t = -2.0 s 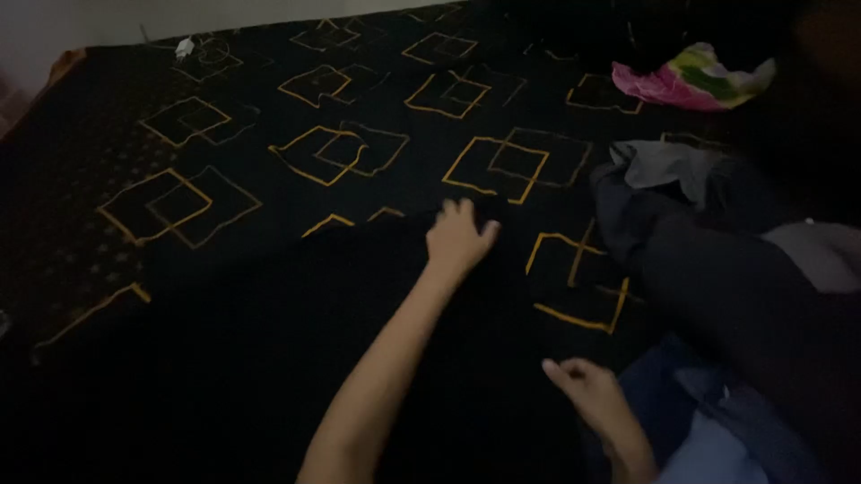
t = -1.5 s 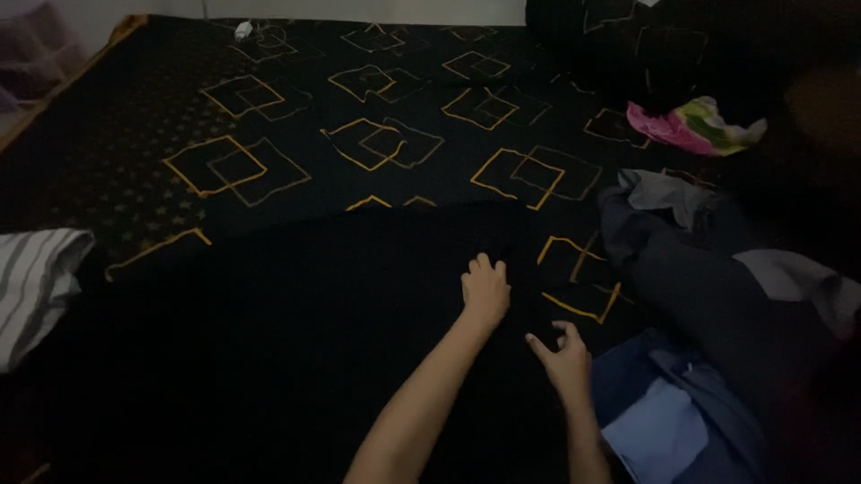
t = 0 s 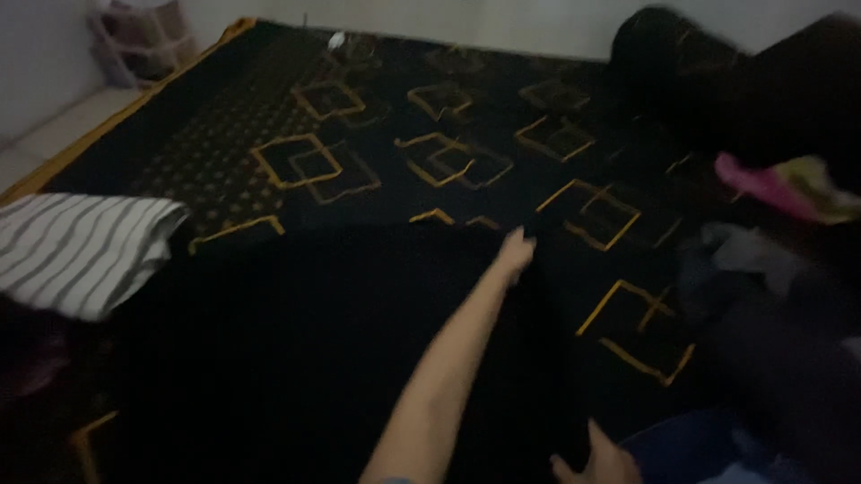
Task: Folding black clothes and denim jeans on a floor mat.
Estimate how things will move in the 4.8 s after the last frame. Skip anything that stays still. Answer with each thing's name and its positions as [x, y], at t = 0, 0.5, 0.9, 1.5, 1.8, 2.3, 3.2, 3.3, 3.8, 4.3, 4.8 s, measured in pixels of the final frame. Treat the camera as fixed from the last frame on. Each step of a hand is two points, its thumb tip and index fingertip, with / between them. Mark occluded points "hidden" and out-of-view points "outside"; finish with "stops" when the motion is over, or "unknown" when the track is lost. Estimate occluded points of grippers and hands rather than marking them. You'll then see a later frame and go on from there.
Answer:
black garment: [336, 356] [326, 375] [327, 379] [318, 368] [330, 387] [326, 401] [377, 375] [373, 370] [381, 357] [394, 356] [394, 354]
left hand: [534, 239]/[535, 232] [394, 248]/[394, 241] [362, 258]/[346, 242] [409, 301]/[402, 268] [383, 265]/[370, 244] [185, 325]/[114, 328] [299, 221]/[289, 213] [351, 209]/[343, 202] [408, 268]/[394, 252] [425, 314]/[410, 299] [390, 318]/[351, 296]
right hand: [551, 459]/[571, 415] [405, 471]/[404, 435] outside/[394, 456] [335, 482]/[359, 402] outside/[336, 454] outside/[173, 458] [321, 444]/[304, 447] [370, 438]/[364, 416] [404, 412]/[403, 401] [448, 299]/[453, 294] [369, 287]/[387, 263]

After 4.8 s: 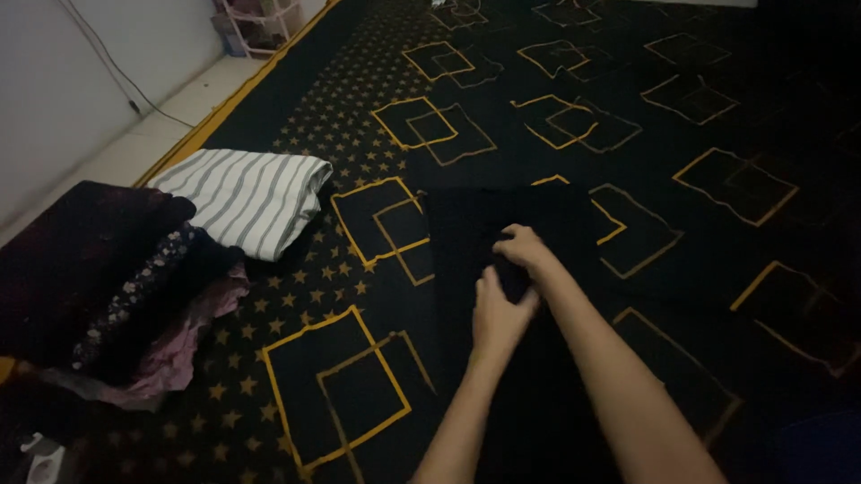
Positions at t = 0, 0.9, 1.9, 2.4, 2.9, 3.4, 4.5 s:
black garment: [525, 323] [530, 310] [548, 295] [553, 307] [541, 305] [537, 313] [542, 300]
left hand: [536, 288]/[492, 264] [585, 429]/[571, 362] [582, 414]/[602, 385] [588, 415]/[599, 374] [582, 431]/[563, 369] [599, 466]/[592, 450] unknown
right hand: [493, 255]/[507, 233] [522, 210]/[554, 199] [651, 163]/[647, 159] [659, 160]/[652, 164] [537, 187]/[548, 168] [544, 207]/[547, 185] [524, 194]/[535, 172]

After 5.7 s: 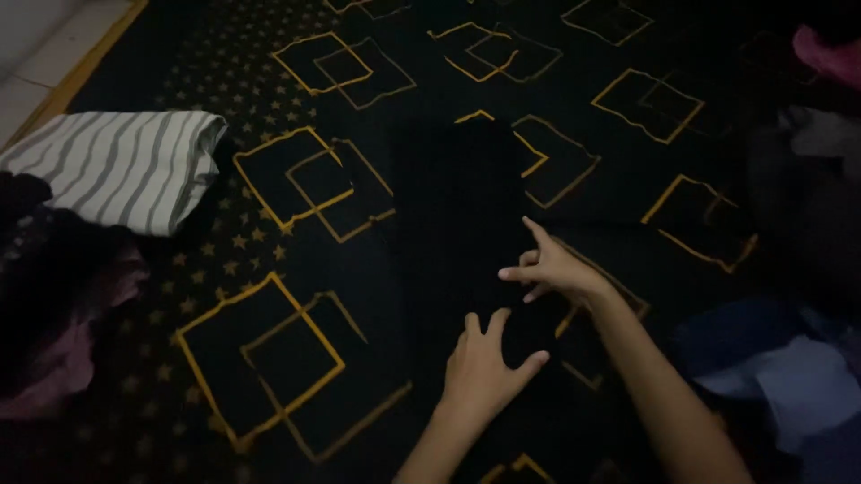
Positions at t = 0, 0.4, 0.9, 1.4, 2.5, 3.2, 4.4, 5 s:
black garment: [468, 262] [478, 286] [496, 279] [481, 263] [479, 250] [479, 246] [483, 236] [483, 231]
left hand: [541, 348]/[501, 303] [555, 390]/[528, 396] [535, 387]/[507, 332] [457, 431]/[479, 377] [443, 292]/[432, 267] [522, 309]/[504, 265] [480, 258]/[446, 231] [480, 255]/[445, 229]
right hand: [507, 265]/[529, 214] [531, 352]/[538, 321] [511, 319]/[521, 264] [536, 441]/[499, 342] [546, 274]/[532, 244] [522, 258]/[519, 228] [506, 160]/[520, 148] [438, 188]/[417, 155]

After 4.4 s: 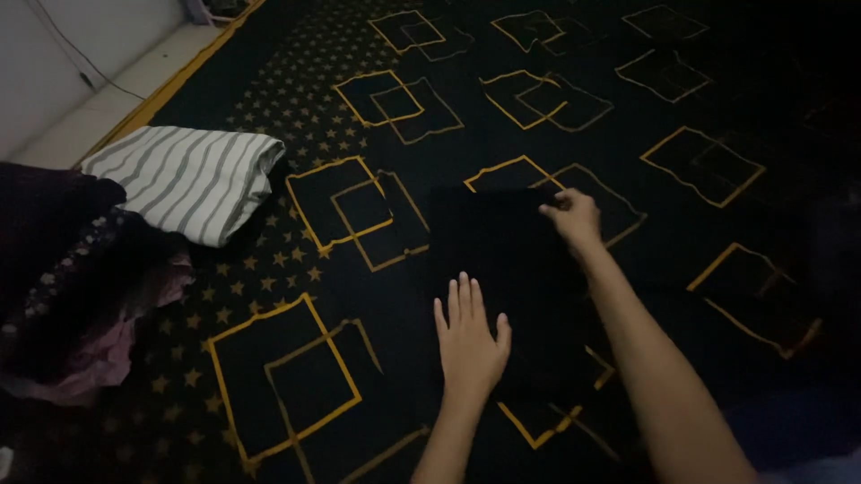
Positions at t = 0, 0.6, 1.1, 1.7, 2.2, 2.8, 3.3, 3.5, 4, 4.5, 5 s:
black garment: [509, 289] [508, 287] [505, 282] [506, 294] [507, 296] [508, 291] [517, 388] [514, 387] [507, 337] [513, 346] [499, 343]
left hand: [502, 316]/[471, 282] [502, 313]/[470, 280] [502, 311]/[470, 279] [468, 405]/[464, 320] [434, 388]/[462, 312] [429, 329]/[473, 293] [423, 436]/[482, 408] [430, 450]/[468, 421] [440, 315]/[436, 334] [524, 312]/[520, 273] [483, 315]/[464, 284]
right hand: [541, 214]/[557, 203] [469, 236]/[451, 202] [487, 291]/[480, 224] [594, 359]/[553, 314] [589, 367]/[538, 315] [556, 329]/[539, 297] [589, 440]/[560, 390] [607, 441]/[582, 400] [576, 319]/[565, 321] [530, 296]/[538, 262] [519, 308]/[538, 284]

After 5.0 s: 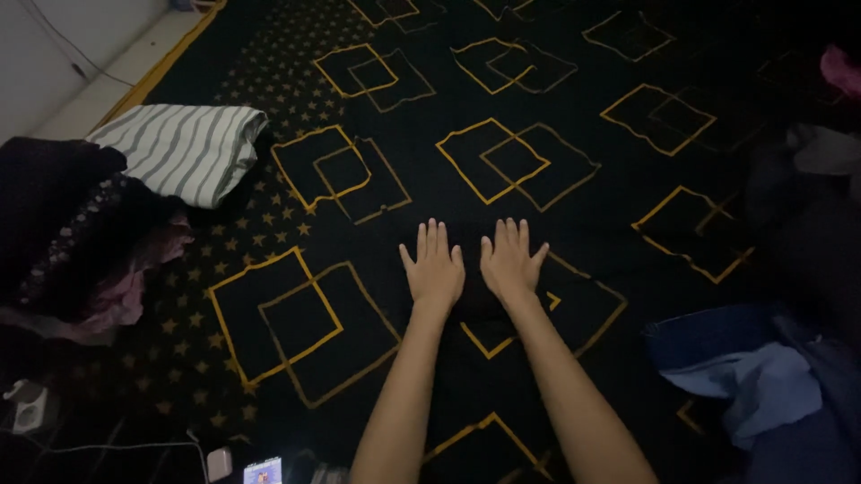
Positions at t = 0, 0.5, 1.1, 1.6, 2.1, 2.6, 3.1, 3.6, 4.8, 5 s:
black garment: [471, 272] [467, 265] [480, 267] [481, 266] [474, 282] [465, 292] [243, 158] outside [15, 191] outside
left hand: [455, 247]/[439, 224] [456, 233]/[441, 207] [449, 237]/[435, 219] [438, 233]/[407, 237] [422, 258]/[404, 248] [408, 273]/[398, 258] [245, 257]/[265, 234] [278, 239]/[299, 226] outside outside
right hand: [486, 241]/[504, 222] [485, 233]/[498, 206] [506, 233]/[516, 218] [517, 239]/[533, 251] [520, 271]/[522, 246] [509, 274]/[501, 278] [273, 119]/[291, 102] outside [33, 132]/[82, 124] [19, 122]/[43, 106]

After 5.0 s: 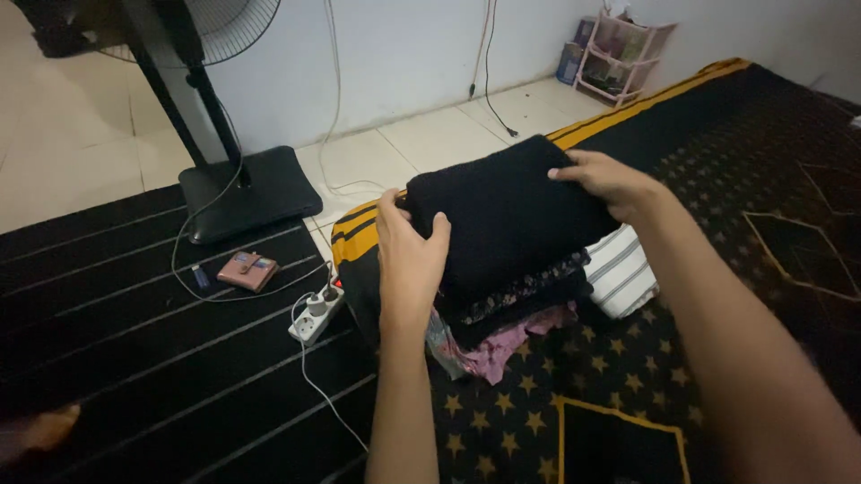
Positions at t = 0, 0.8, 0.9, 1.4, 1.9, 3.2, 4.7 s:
black garment: [509, 215] [508, 209] [505, 214] [489, 226] [494, 238] hidden [623, 360]
left hand: [442, 214]/[388, 189] [431, 208]/[381, 173] [431, 212]/[385, 178] [479, 200]/[454, 179] [491, 208]/[455, 188] outside outside
right hand: [550, 175]/[556, 165] [537, 167]/[528, 148] [533, 171]/[525, 154] [473, 198]/[464, 176] [497, 208]/[491, 186] unknown

